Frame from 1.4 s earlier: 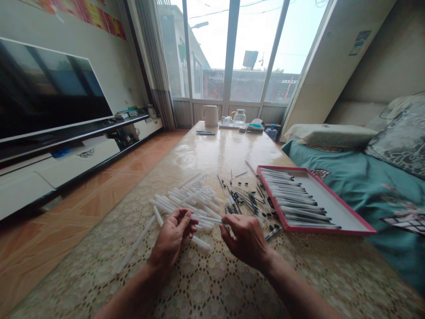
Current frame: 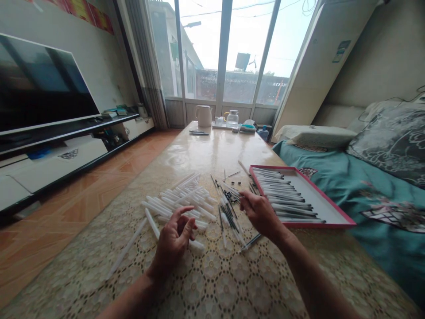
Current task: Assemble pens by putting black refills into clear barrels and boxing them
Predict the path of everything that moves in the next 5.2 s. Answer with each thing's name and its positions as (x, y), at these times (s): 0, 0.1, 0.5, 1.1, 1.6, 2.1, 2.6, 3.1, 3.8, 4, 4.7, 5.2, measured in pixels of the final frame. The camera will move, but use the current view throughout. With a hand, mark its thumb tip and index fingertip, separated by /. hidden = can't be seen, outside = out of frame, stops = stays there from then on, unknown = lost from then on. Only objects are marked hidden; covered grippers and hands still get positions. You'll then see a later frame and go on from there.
clear pen with black refill: (239, 193) (249, 185) (274, 175) (262, 172) hidden hidden hidden hidden hidden hidden hidden hidden
clear pen barrel: hidden hidden hidden hidden (208, 214) (206, 216) (185, 215) (179, 214) (183, 215) (192, 221) (189, 213) (189, 215)
black pen refill: hidden hidden hidden hidden hidden hidden (222, 221) (228, 221) (212, 220) (217, 225) hidden hidden
left hand: (196, 219)/(195, 208) (195, 218)/(193, 209) (194, 215)/(192, 209) (192, 214)/(190, 210) (191, 213)/(190, 210) (208, 225)/(209, 219) (191, 211)/(193, 214) (182, 210)/(185, 211) (189, 212)/(191, 213) (201, 218)/(205, 221) (188, 214)/(191, 213) (190, 215)/(193, 214)
right hand: (240, 199)/(236, 201) (252, 190)/(247, 188) (278, 174)/(276, 174) (261, 173)/(260, 173) (216, 219)/(217, 218) (227, 219)/(229, 220) (223, 228)/(226, 230) (232, 223)/(232, 226) (227, 224)/(226, 225) (226, 220)/(224, 222) (247, 208)/(240, 202) (246, 207)/(239, 203)

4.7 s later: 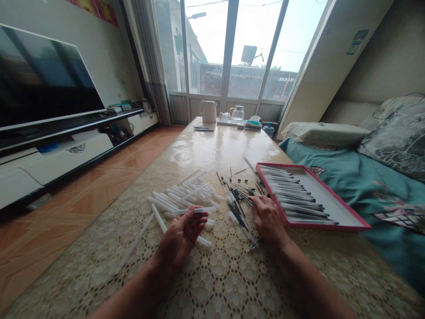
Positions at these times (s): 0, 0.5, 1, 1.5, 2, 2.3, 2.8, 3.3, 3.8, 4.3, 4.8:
clear pen barrel: (196, 210) (196, 212) (196, 213) (196, 213) (202, 215) stops
small black end plug: hidden hidden (250, 214) (236, 215) (228, 218) (227, 218) stops
left hand: (195, 211)/(198, 210) (197, 212)/(200, 211) (198, 211)/(201, 211) (202, 212)/(203, 212) (204, 213)/(207, 214) (206, 214)/(208, 214) stops
right hand: (254, 207)/(247, 200) (253, 205)/(246, 201) (256, 218)/(252, 222) (238, 217)/(237, 218) (227, 223)/(227, 221) (227, 223)/(226, 220) (227, 220)/(227, 222) (228, 222)/(225, 223) (227, 217)/(228, 235) (227, 219)/(227, 235) (228, 221)/(227, 230)

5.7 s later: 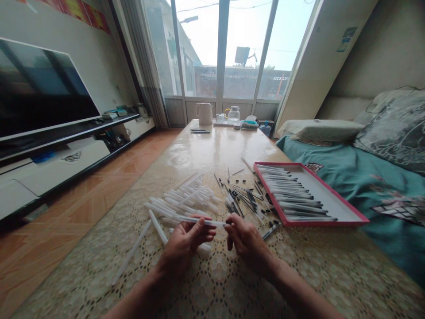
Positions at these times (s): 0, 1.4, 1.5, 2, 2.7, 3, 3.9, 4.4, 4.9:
clear pen barrel: (202, 222) (217, 212) (229, 204) (243, 199) (216, 223) (217, 230) (211, 233) (247, 197) (280, 173)
clear pen cap: hidden hidden hidden (216, 194) (195, 219) (199, 225) hidden hidden hidden
left hand: (207, 220)/(210, 221) (213, 227)/(210, 217) (215, 235)/(214, 227) (218, 201)/(221, 207) (200, 220)/(197, 219) (201, 219)/(202, 224) (204, 225)/(204, 233) (197, 217)/(199, 214) (194, 213)/(195, 214)
right hand: (226, 226)/(226, 234) (231, 222)/(226, 225) (237, 215)/(235, 219) (248, 208)/(245, 204) (230, 232)/(227, 233) (227, 236)/(225, 237) (221, 240)/(226, 253) (253, 206)/(248, 207) (286, 175)/(285, 174)

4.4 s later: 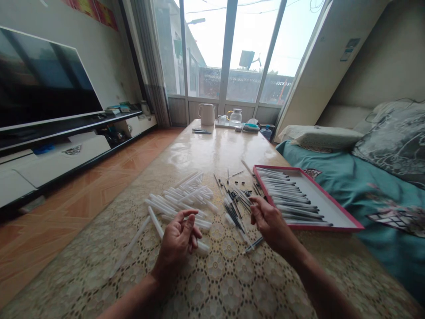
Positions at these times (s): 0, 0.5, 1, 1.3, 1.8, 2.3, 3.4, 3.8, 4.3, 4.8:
clear pen barrel: (246, 198) (279, 176) (270, 173) hidden hidden hidden hidden hidden hidden hidden
clear pen barrel: (201, 245) (201, 245) (201, 245) (201, 245) (201, 245) (195, 242) (189, 225) (185, 214) (186, 215) (199, 223)
black pen refill: hidden hidden hidden hidden hidden hidden (240, 205) (220, 207) (209, 224) (220, 229)
left hand: (196, 215)/(197, 213) (194, 212)/(194, 212) (194, 211)/(194, 213) (191, 210)/(191, 212) (187, 209)/(188, 209) (193, 245)/(199, 242) (199, 226)/(199, 205) (189, 212)/(184, 203) (181, 208)/(178, 208) (206, 222)/(208, 221)
right hand: (251, 208)/(246, 208) (285, 179)/(284, 178) (271, 175)/(269, 175) (237, 214)/(236, 216) (230, 221)/(230, 219) (234, 212)/(234, 214) (244, 208)/(245, 211) (228, 214)/(227, 215) (219, 229)/(217, 232) (232, 209)/(226, 218)

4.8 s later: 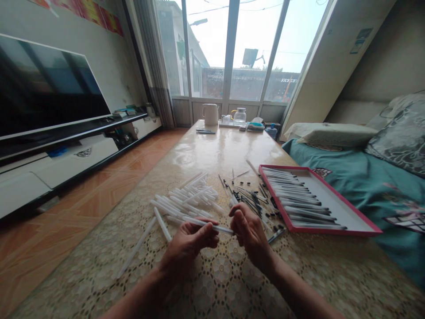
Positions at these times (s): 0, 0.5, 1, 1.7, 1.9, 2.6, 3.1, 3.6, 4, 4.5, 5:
clear pen barrel: (205, 224) (195, 214) (195, 216) (196, 216) (197, 216) (199, 218) stops
small black end plug: hidden hidden hidden (232, 208) (225, 214) (223, 219) stops
left hand: (211, 223)/(214, 222) (195, 215)/(197, 214) (197, 216)/(198, 214) (201, 216)/(202, 214) (202, 216)/(202, 215) (206, 217)/(207, 216) stops
right hand: (238, 210)/(232, 219) (247, 207)/(241, 200) (248, 208)/(243, 203) (234, 212)/(233, 209) (226, 217)/(226, 216) (223, 218)/(225, 225) (225, 220)/(227, 234) (224, 220)/(224, 228) (224, 221)/(223, 227) (224, 220)/(226, 233) (224, 222)/(223, 231)

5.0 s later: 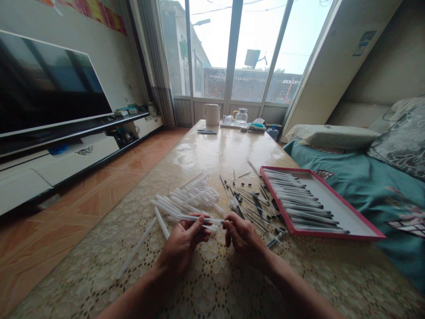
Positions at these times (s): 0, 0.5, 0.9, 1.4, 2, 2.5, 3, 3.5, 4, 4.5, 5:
clear pen barrel: (201, 220) (202, 220) (232, 198) (248, 194) (232, 207) (218, 216) (216, 221) (214, 227) (216, 227) (268, 186) (285, 177)
clear pen cap: hidden hidden hidden (236, 219) (205, 216) (195, 216) (198, 220) hidden hidden hidden hidden
left hand: (208, 219)/(207, 218) (211, 221)/(212, 221) (219, 228)/(217, 222) (234, 229)/(242, 229) (208, 218)/(205, 216) (201, 214)/(199, 219) (201, 213)/(199, 226) (207, 219)/(204, 228) (209, 221)/(208, 226) (205, 214)/(204, 213) (204, 214)/(204, 215)
right hand: (225, 223)/(224, 233) (223, 227)/(225, 234) (241, 209)/(238, 211) (253, 202)/(250, 201) (240, 213)/(238, 211) (234, 222)/(231, 222) (230, 226)/(229, 228) (224, 231)/(226, 238) (223, 232)/(226, 247) (271, 190)/(266, 189) (292, 179)/(288, 180)

